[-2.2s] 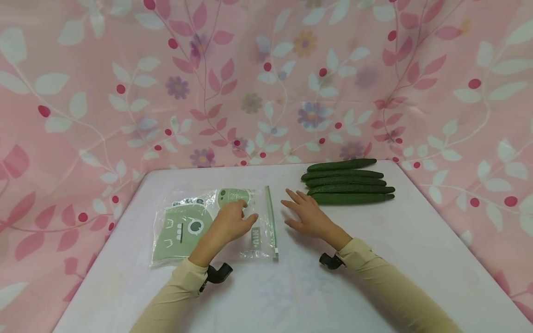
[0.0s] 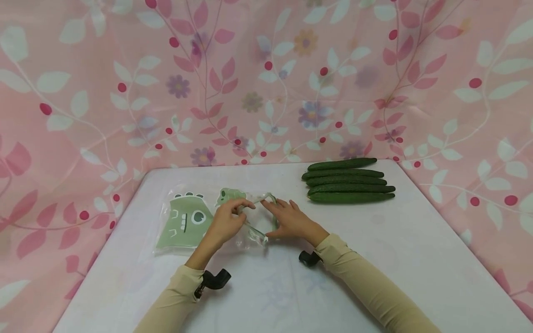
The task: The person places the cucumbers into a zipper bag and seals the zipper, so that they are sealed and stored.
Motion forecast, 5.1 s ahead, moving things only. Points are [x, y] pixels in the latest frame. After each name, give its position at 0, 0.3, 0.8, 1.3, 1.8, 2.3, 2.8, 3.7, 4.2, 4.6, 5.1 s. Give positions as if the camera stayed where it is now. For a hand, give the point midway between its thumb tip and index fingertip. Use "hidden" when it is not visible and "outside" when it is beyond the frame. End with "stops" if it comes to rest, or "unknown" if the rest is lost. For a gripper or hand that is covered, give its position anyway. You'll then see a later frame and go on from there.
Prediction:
left hand: [247, 212] [247, 211] [250, 215] [250, 209] [248, 205] [248, 205] [245, 201] [241, 196] stops
right hand: [261, 220] [261, 221] [267, 219] [267, 217] [269, 214] [266, 212] [293, 194] [356, 185] [368, 191] [369, 194] [372, 202]

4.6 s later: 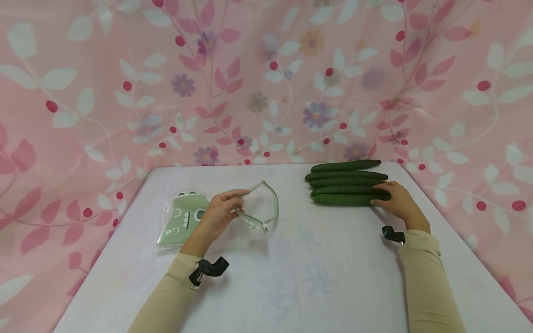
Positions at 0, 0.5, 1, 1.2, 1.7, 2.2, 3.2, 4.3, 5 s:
green cucumber: [354, 200] [354, 201] [354, 202] [354, 201] [352, 193] [345, 188] [316, 191] [289, 197] [271, 197]
right hand: [373, 197] [376, 204] [378, 204] [379, 204] [378, 196] [371, 190] [341, 191] [312, 196] [294, 196]

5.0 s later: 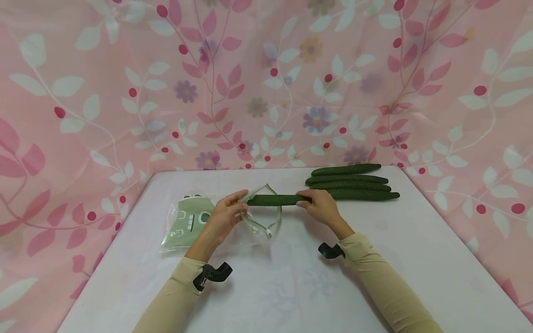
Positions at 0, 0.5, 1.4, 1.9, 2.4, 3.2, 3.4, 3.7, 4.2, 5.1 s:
green cucumber: [272, 200] [263, 201] [260, 210] [261, 211] [259, 208] [248, 206] [245, 204] [243, 202] [238, 203] [231, 202]
right hand: [295, 200] [287, 201] [283, 212] [292, 215] [291, 209] [280, 209] [278, 209] [276, 209] [270, 209] [262, 206]

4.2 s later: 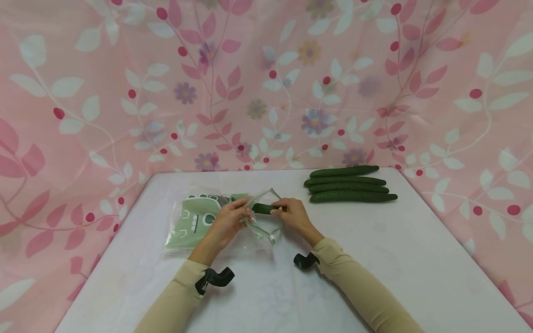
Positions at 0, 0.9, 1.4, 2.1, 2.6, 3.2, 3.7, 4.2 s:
right hand: [269, 210] [261, 207] [260, 207] [277, 213] [276, 216] [276, 220] [276, 211] [307, 193]

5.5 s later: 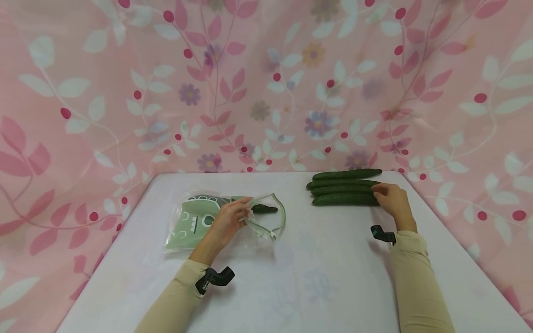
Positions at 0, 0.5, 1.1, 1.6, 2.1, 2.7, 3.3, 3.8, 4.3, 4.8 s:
green cucumber: [356, 199] [356, 199] [355, 201] [356, 202] [355, 202] [349, 196] [338, 199] [327, 203] [317, 205] [305, 209]
right hand: [373, 190] [377, 195] [379, 201] [381, 204] [380, 206] [375, 203] [366, 203] [355, 206] [344, 209] [335, 212]

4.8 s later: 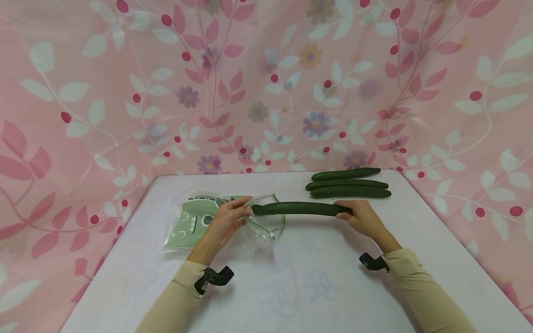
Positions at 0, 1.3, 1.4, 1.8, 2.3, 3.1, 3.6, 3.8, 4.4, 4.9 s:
green cucumber: [304, 208] [281, 211] [279, 211] [270, 212] [263, 213] [254, 215] stops
right hand: [334, 211] [308, 215] [306, 215] [297, 216] [290, 218] [279, 219] [283, 220] [288, 216] [288, 221] [285, 222]

